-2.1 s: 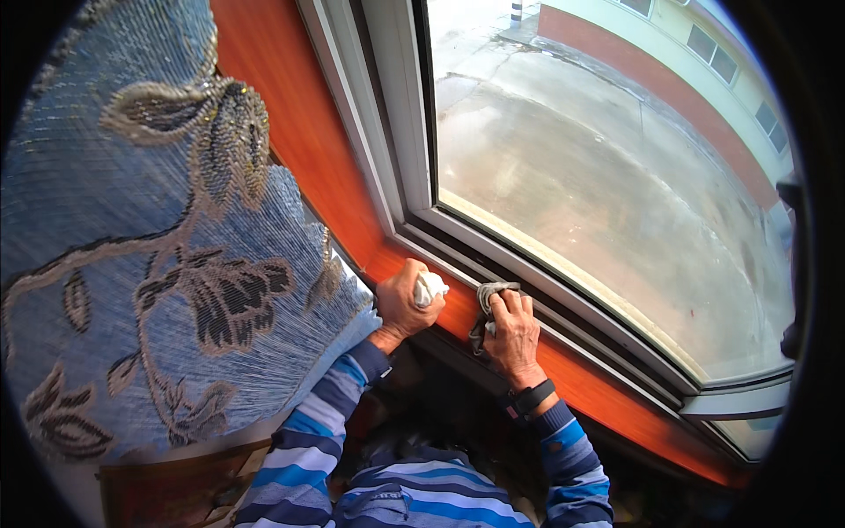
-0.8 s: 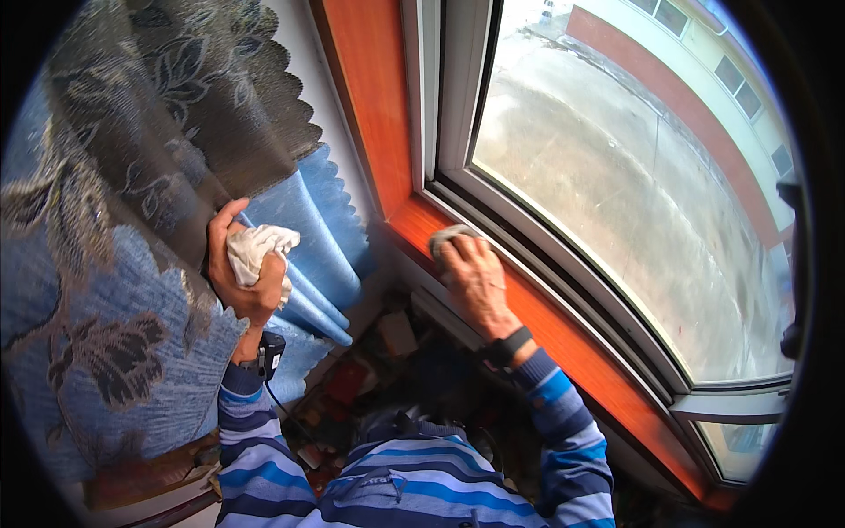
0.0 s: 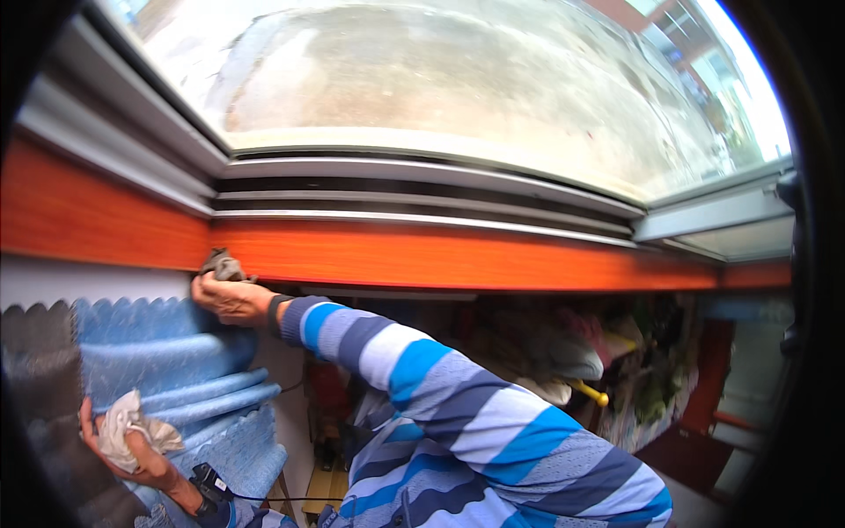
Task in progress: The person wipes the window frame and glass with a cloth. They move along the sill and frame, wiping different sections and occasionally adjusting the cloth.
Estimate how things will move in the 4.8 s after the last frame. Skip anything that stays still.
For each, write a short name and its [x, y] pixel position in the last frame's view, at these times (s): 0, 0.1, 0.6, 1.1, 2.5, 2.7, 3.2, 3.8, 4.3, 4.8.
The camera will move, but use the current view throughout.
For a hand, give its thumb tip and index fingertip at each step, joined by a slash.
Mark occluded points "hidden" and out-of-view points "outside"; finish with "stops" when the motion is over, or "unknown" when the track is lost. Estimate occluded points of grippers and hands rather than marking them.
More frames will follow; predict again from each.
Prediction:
white cloth: [125, 428] [125, 425] [129, 405] [301, 344] [449, 347] [468, 350] [505, 325] [596, 256] [573, 256] [470, 257]
gray-brown rag: [222, 267] [219, 268] [365, 275] [434, 301] [436, 285] [444, 286] [458, 273] [432, 259] [244, 265] [200, 284]
blue embroidered curtain: [145, 383] [145, 379] [156, 372] [120, 445] [360, 458] [360, 458] [360, 458] [360, 458] [204, 401] [165, 407]
left hand: [127, 431]/[90, 397] [123, 429]/[87, 399] [120, 405]/[92, 375] [291, 369]/[260, 268] [415, 318]/[431, 280] [423, 296]/[450, 268] [453, 288]/[461, 261] [419, 267]/[419, 238] [224, 284]/[224, 245] [186, 300]/[179, 265]
right hand: [228, 296]/[218, 284] [226, 300]/[217, 287] [364, 313]/[350, 298] [445, 280]/[415, 264] [470, 358]/[480, 338] [492, 359]/[495, 339] [531, 326]/[540, 317] [648, 266]/[656, 260] [601, 243]/[632, 245] [468, 262]/[502, 235]

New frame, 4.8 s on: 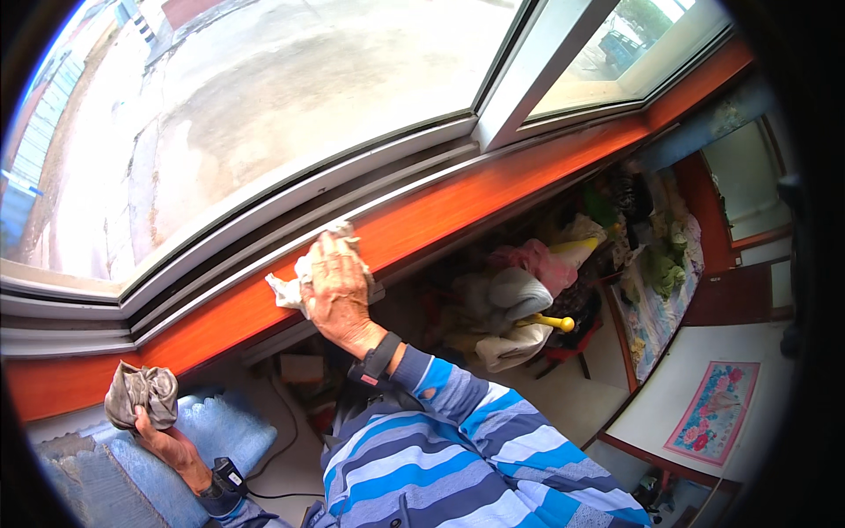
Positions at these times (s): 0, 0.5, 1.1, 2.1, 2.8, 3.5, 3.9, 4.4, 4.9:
white cloth: [301, 277] [288, 314] [318, 228] [204, 309] [385, 184] [271, 290] [368, 216] [462, 184] [471, 174]
gray-brown rag: [141, 395] [140, 410] [154, 423] [164, 438] [194, 329] [202, 320] [287, 267] [334, 249] [335, 249]
blue embroidered curtain: [139, 475] [132, 478] [126, 460] [125, 415] [118, 370] [189, 385] stops
left hand: [134, 408]/[127, 388] [135, 422]/[119, 408] [159, 433]/[138, 425] [164, 449]/[146, 440] [193, 343]/[176, 317] [200, 331]/[191, 306] [303, 283]/[289, 247] [345, 264]/[330, 230] [343, 265]/[329, 236]
right hand: [303, 282]/[319, 241] [297, 294]/[290, 289] [319, 255]/[319, 219] [186, 347]/[178, 343] [397, 197]/[388, 176] [288, 278]/[269, 261] [380, 206]/[377, 183] [492, 163]/[493, 150] [492, 151]/[495, 150]

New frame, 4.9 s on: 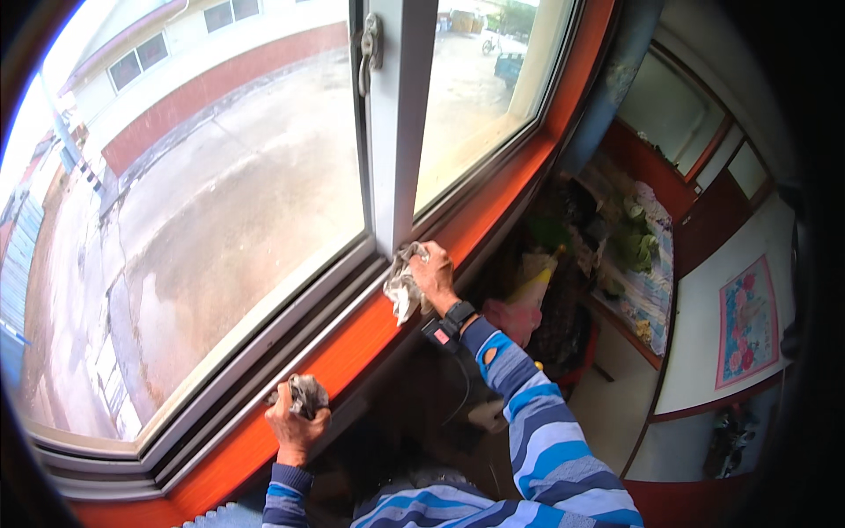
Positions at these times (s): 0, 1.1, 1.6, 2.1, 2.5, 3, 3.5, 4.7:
white cloth: [403, 282] outside hidden hidden hidden hidden hidden outside
left hand: [319, 404]/[298, 384] [333, 399]/[307, 382] stops
right hand: [413, 254]/[416, 251] outside unknown

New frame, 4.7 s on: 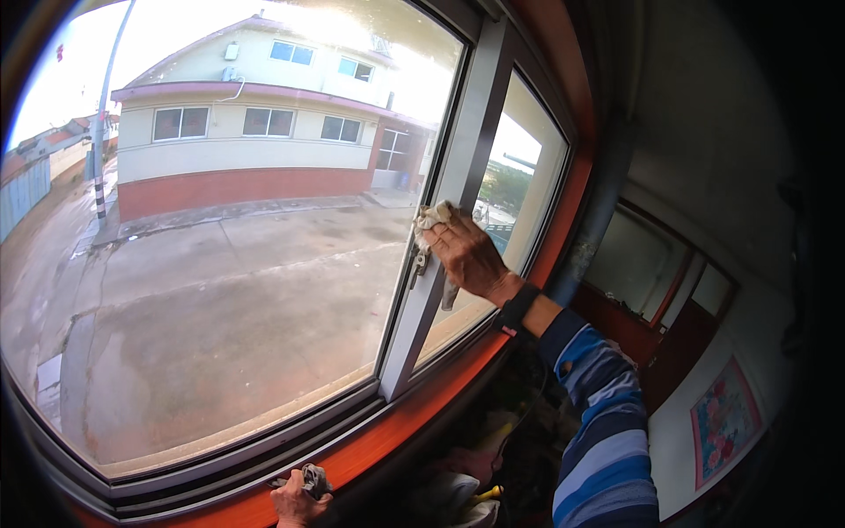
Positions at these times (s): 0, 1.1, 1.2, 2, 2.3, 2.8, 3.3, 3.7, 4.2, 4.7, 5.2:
white cloth: [433, 224] [408, 331] [405, 340] [385, 402] [393, 408] [383, 403] [382, 387] [385, 395] [304, 424] [320, 442] [320, 442]
gray-brown rag: [313, 480] [312, 483] [311, 483] [312, 485] [310, 485] [300, 485] [292, 485] [290, 482] [287, 483] [300, 480] [371, 511]
left hand: [326, 493]/[304, 482] [325, 493]/[303, 482] [324, 493]/[303, 482] [324, 495]/[304, 481] [322, 494]/[303, 480] [307, 494]/[297, 475] [299, 495]/[288, 475] [294, 492]/[287, 472] [295, 492]/[277, 468] [305, 492]/[306, 473] [368, 527]/[360, 505]
right hand: [439, 239]/[428, 220] [410, 343]/[404, 331] [406, 351]/[400, 339] [393, 410]/[387, 397] [395, 424]/[394, 406] [388, 399]/[397, 392] [392, 377]/[403, 370] [384, 398]/[398, 388] [304, 437]/[302, 416] [329, 499]/[333, 459] [370, 522]/[363, 497]

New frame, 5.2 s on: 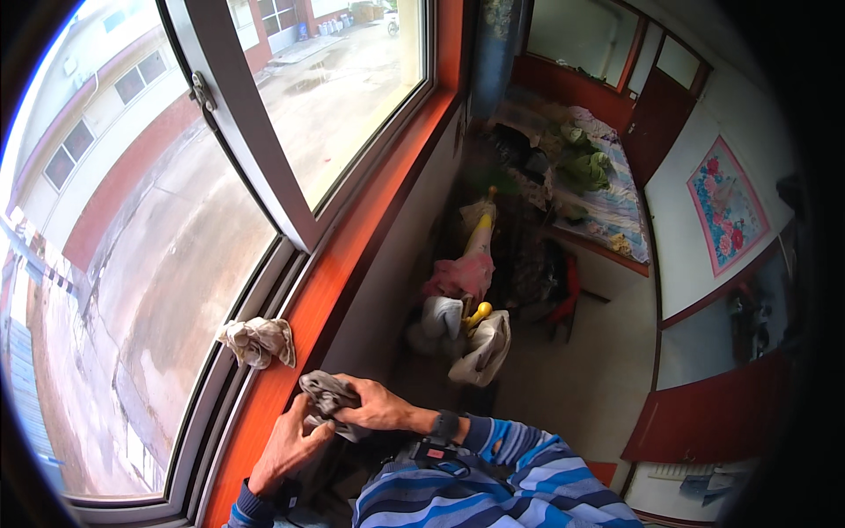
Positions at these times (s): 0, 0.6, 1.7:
gray-brown rag: [330, 400] [514, 428] [604, 420]
left hand: [328, 426]/[318, 397] [282, 499]/[275, 471] outside
right hand: [333, 415]/[319, 384] [518, 431]/[506, 427] [611, 422]/[595, 421]

